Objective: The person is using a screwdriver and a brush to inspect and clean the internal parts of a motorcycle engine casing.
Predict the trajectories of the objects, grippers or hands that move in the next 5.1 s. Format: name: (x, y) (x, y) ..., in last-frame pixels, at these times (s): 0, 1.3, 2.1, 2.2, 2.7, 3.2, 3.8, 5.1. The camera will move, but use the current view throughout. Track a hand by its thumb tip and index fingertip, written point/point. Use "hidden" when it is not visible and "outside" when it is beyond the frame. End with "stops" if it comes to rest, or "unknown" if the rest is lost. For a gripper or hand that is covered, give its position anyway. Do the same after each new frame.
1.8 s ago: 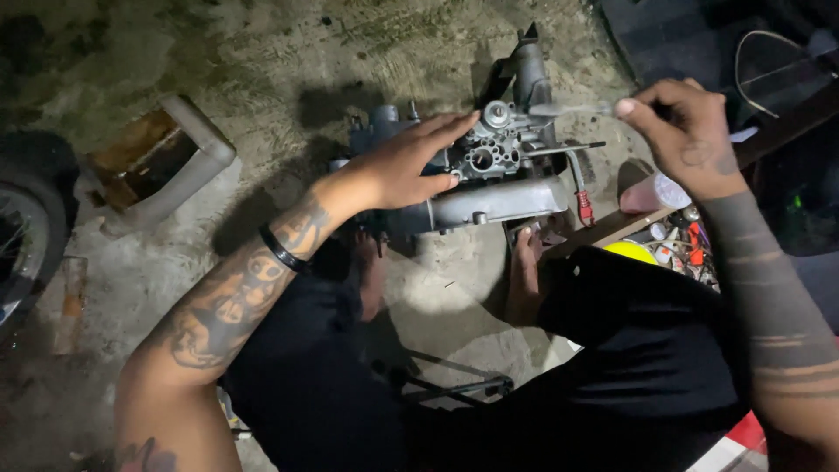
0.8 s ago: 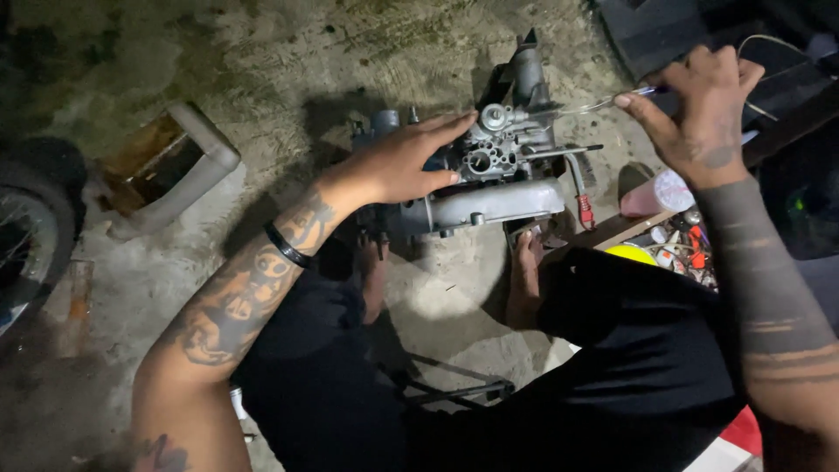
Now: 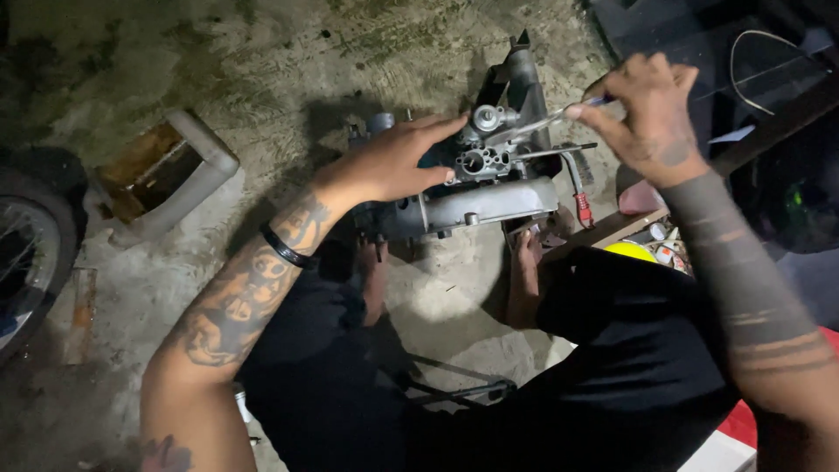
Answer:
small toothbrush-style cleaning brush: (557, 118) (560, 92) (542, 97) (539, 96) (553, 99) (561, 96) (560, 97) (555, 88)
left hand: (450, 174)/(465, 117) (476, 184)/(470, 107) stops
right hand: (570, 121)/(598, 111) (579, 88)/(600, 93) (557, 96)/(586, 95) (557, 93)/(588, 90) (575, 91)/(606, 84) (579, 89)/(609, 88) (575, 93)/(604, 89) (569, 87)/(601, 96)

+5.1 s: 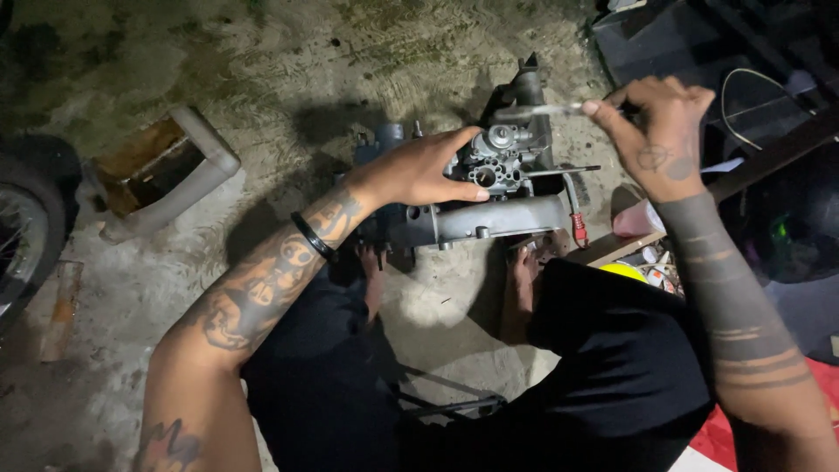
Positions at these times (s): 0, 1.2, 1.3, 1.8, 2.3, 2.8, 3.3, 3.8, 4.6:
small toothbrush-style cleaning brush: (566, 109) (577, 111) (569, 120) (567, 120) (573, 113) (592, 126) (598, 114) (588, 115) (576, 112)
right hand: (581, 109)/(610, 120) (593, 108)/(621, 113) (591, 109)/(617, 115) (589, 110)/(614, 122) (592, 107)/(621, 121) (613, 116)/(641, 127) (617, 108)/(634, 137) (602, 106)/(625, 132) (588, 111)/(602, 129)

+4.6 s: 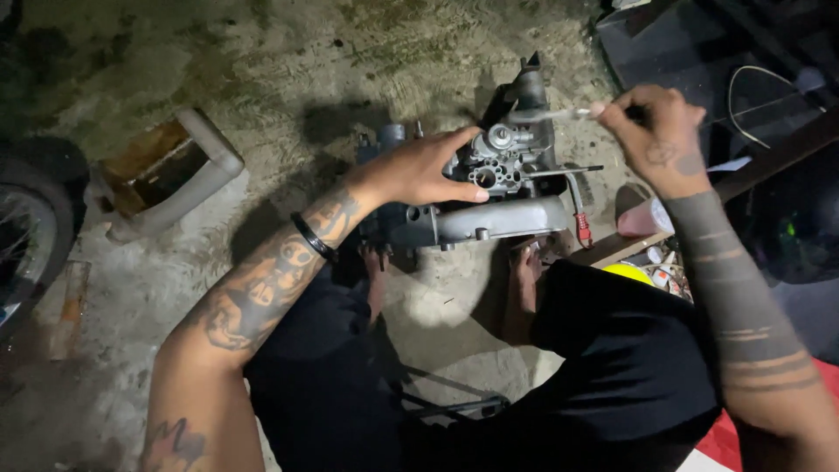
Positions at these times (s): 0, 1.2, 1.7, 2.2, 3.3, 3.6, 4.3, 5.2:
small toothbrush-style cleaning brush: (577, 113) (563, 128) (563, 131) (573, 119) (573, 119) (562, 126) (579, 113) (558, 133)

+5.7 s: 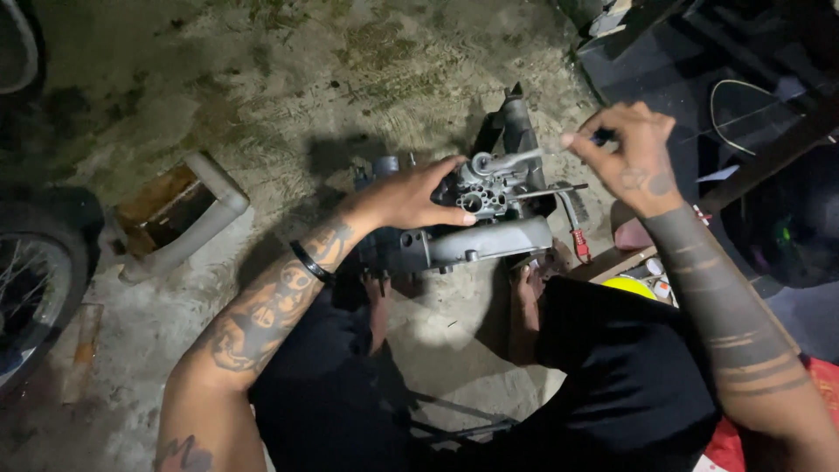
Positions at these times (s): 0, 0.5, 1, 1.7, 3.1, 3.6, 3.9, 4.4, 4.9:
small toothbrush-style cleaning brush: (548, 149) (553, 145) (543, 147) (525, 150) (545, 213) (549, 213) (543, 185) (543, 176) (543, 172)
left hand: (479, 220)/(462, 156) (471, 220)/(463, 153) (470, 220)/(458, 156) (473, 219)/(455, 167) (469, 218)/(455, 163) (471, 218)/(457, 163) (470, 217)/(452, 164) (471, 217)/(453, 166) (450, 211)/(442, 172)
right hand: (560, 143)/(583, 143) (561, 139)/(582, 147) (553, 142)/(576, 141) (537, 141)/(565, 143) (570, 233)/(567, 224) (572, 223)/(584, 237) (568, 192)/(576, 207) (555, 169)/(572, 179) (553, 170)/(571, 177)

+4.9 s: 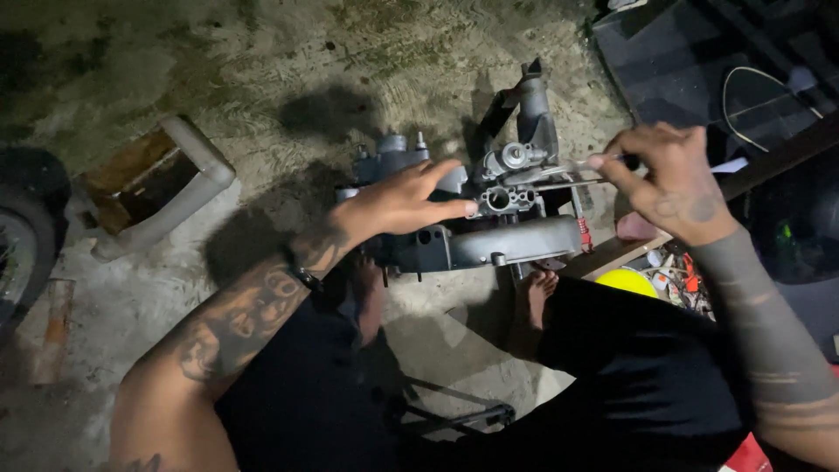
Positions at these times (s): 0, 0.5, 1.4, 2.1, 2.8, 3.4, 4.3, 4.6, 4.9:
small toothbrush-style cleaning brush: (574, 167) (593, 206) (641, 209) (617, 183) (592, 157) (557, 177) (575, 156) (589, 142) (579, 137)
left hand: (472, 206)/(458, 159) (443, 179)/(436, 147) (455, 252)/(454, 215) (468, 232)/(464, 204) (472, 169)/(474, 140) (491, 153)/(486, 137) (501, 146)/(483, 178) (506, 147)/(482, 185) (503, 144)/(478, 186)
right hand: (588, 167)/(602, 173) (607, 195)/(616, 205) (663, 213)/(667, 226) (629, 181)/(649, 197) (603, 160)/(622, 178) (571, 174)/(594, 179) (593, 153)/(611, 148) (612, 139)/(630, 144) (590, 133)/(605, 148)

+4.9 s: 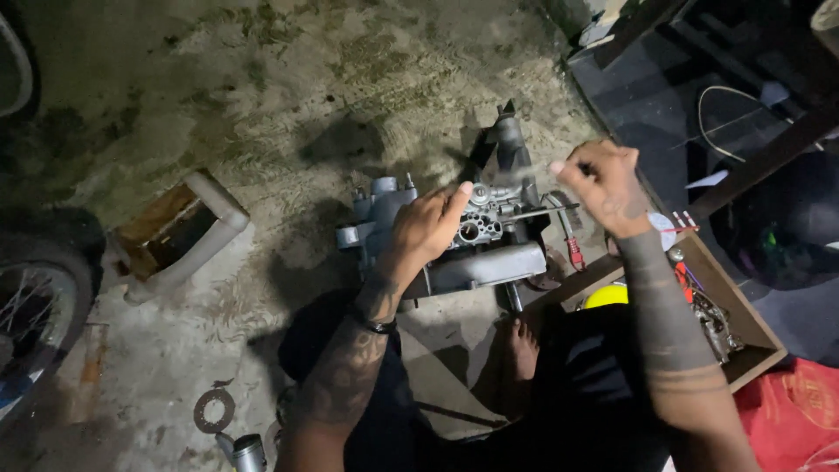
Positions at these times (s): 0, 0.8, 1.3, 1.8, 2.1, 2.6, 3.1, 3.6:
small toothbrush-style cleaning brush: (543, 170) (542, 165) (550, 167) (533, 168) (521, 181) (524, 172) stops
left hand: (470, 184)/(456, 219) (470, 185)/(460, 207) (467, 183)/(458, 208) (467, 184)/(458, 210) (459, 185)/(460, 196) (458, 205)/(450, 196) stops
right hand: (550, 166)/(567, 178) (555, 160)/(589, 165) (563, 164)/(587, 169) (539, 169)/(561, 171) (533, 174)/(554, 175) (532, 173)/(555, 175) (529, 166)/(553, 168) (534, 166)/(560, 171)

